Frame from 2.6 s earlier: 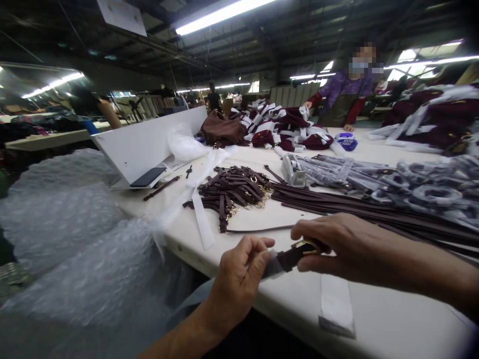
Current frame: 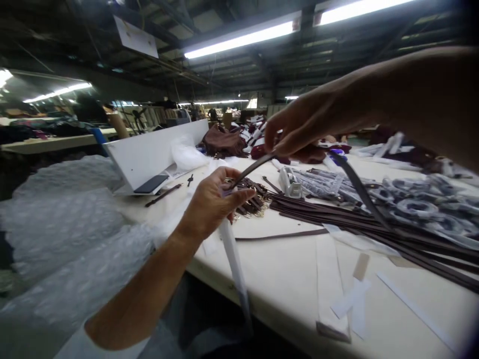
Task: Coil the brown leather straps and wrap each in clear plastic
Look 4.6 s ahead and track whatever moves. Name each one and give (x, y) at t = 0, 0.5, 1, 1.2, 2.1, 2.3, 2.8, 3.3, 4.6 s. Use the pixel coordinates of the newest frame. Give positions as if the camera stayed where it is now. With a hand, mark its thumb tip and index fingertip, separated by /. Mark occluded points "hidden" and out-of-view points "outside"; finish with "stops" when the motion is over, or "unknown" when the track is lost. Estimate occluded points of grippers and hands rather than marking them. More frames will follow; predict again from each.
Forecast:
brown leather strap: (258, 164) (221, 145) (209, 158) (207, 156) (234, 259) (240, 273) (239, 228) (235, 230) (239, 247)
clear plastic sleeve: (234, 261) (176, 258) (191, 258) (180, 264) (234, 259) (239, 278) (239, 228) (235, 230) (239, 247)
left hand: (257, 192)/(244, 182) (214, 188)/(204, 178) (225, 162)/(218, 166) (223, 165)/(216, 173) (262, 184)/(249, 163) (272, 189)/(269, 189) (232, 208)/(238, 189) (228, 217)/(233, 217) (235, 242)/(238, 240)
right hand: (276, 147)/(275, 160) (266, 107)/(262, 130) (206, 113)/(215, 138) (212, 71)/(227, 138) (320, 270)/(314, 246) (243, 240)/(238, 232) (240, 224)/(238, 242) (234, 241)/(229, 234) (235, 252)/(231, 257)

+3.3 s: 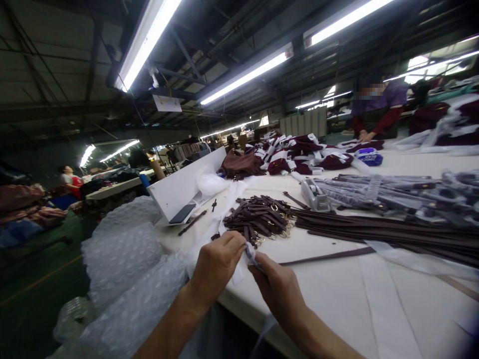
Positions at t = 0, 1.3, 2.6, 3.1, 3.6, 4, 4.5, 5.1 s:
brown leather strap: (253, 258) (262, 275) (252, 295) (269, 274) (225, 258) (243, 262) (216, 268) (209, 242)
clear plastic sleeve: (253, 258) (262, 275) (254, 299) (269, 274) (225, 258) (243, 262) (216, 268) (209, 242)
left hand: (244, 246)/(249, 245) (255, 270)/(259, 268) (266, 274)/(284, 271) (229, 282)/(240, 269) (175, 210)/(202, 204) (209, 305)/(225, 326) (221, 237)/(227, 230) (174, 187)/(189, 182)
right hand: (254, 269)/(249, 262) (258, 281)/(256, 287) (248, 292)/(241, 303) (327, 267)/(318, 255) (229, 296)/(222, 325) (278, 229)/(269, 226) unknown

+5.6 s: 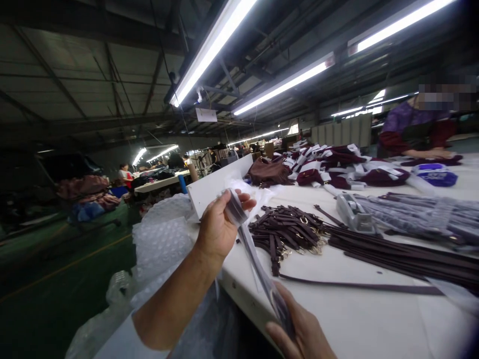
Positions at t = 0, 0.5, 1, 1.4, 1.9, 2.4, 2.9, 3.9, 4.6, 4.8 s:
brown leather strap: (245, 234) (258, 252) (244, 271) (255, 271) (302, 299) (374, 310) (381, 317) (373, 306) (344, 283) (335, 278)
clear plastic sleeve: (245, 234) (258, 252) (244, 271) (255, 271) (302, 299) (374, 310) (381, 317) (373, 306) (344, 283) (335, 278)
tan and white paper strip: hidden hidden hidden hidden outside outside outside outside (371, 298) (363, 295)
left hand: (228, 192)/(237, 191) (267, 257)/(269, 260) (231, 248)/(249, 266) (256, 249)/(265, 259) (320, 330)/(315, 327) outside/(399, 351) (395, 346)/(403, 344) (382, 328)/(385, 320) (344, 282)/(343, 272) (336, 280)/(335, 270)

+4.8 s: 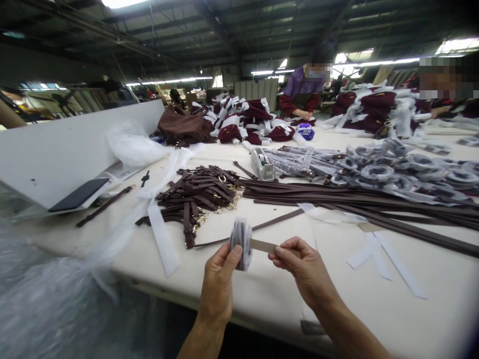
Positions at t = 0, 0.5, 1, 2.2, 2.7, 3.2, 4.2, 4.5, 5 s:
brown leather strap: (241, 243) (249, 250) (255, 260) (248, 284) (252, 287) (252, 284) (254, 262) (255, 252) (250, 257)
clear plastic sleeve: (241, 243) (249, 250) (255, 260) (246, 282) (250, 285) (250, 282) (254, 260) (255, 252) (250, 255)
tan and white paper strip: (263, 246) (262, 262) (256, 264) hidden (274, 292) (271, 291) (267, 290) (264, 278) (262, 271)
left hand: (241, 246)/(242, 232) (255, 258)/(257, 248) (264, 279)/(269, 267) (234, 295)/(240, 278) (239, 300)/(247, 283) (239, 291)/(247, 278) (266, 283)/(268, 276) (258, 264)/(260, 260) (260, 273)/(262, 270)
right hand: (276, 248)/(283, 250) (266, 277)/(262, 267) (289, 298)/(268, 286) unknown

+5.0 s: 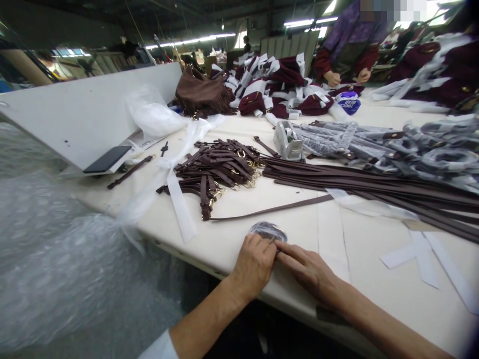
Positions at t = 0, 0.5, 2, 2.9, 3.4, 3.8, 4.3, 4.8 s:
tan and white paper strip: (278, 250) (276, 244) (273, 244) (269, 241) (266, 246) (265, 246) (265, 241) (271, 242)
left hand: (277, 255)/(279, 252) (270, 259)/(278, 249) (266, 253)/(273, 253) (265, 254)/(271, 252) (264, 255)/(270, 253) (266, 255)/(271, 254) (265, 254)/(268, 249) (266, 253)/(267, 250)
right hand: (291, 260)/(278, 258) (289, 262)/(276, 256) (281, 250)/(276, 255) (287, 257)/(279, 257) (274, 255)/(272, 252) (272, 256)/(273, 253) (275, 250)/(274, 250) (282, 253)/(277, 243)

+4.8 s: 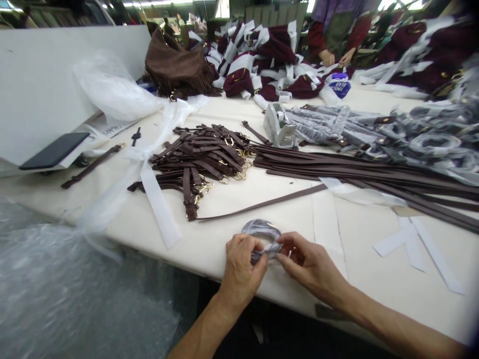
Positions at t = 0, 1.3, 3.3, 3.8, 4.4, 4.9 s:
brown leather strap: (261, 237) (264, 239) (268, 234) (280, 248) (286, 253) (265, 248)
clear plastic sleeve: (261, 237) (264, 239) (268, 234) (280, 248) (286, 253) (265, 248)
tan and white paper strip: (269, 250) (275, 263) (404, 207) (416, 223) stops
tan and white paper strip: hidden hidden hidden hidden (320, 295) (285, 283)
left hand: (261, 255)/(263, 253) (269, 257)/(271, 249) (267, 252)/(264, 243) (274, 262)/(272, 248) (283, 273)/(279, 267) (267, 262)/(263, 260)
right hand: (279, 255)/(273, 243) (290, 266)/(277, 259) (420, 223)/(409, 213) (299, 256)/(299, 264) (300, 270)/(288, 279) (280, 270)/(288, 273)

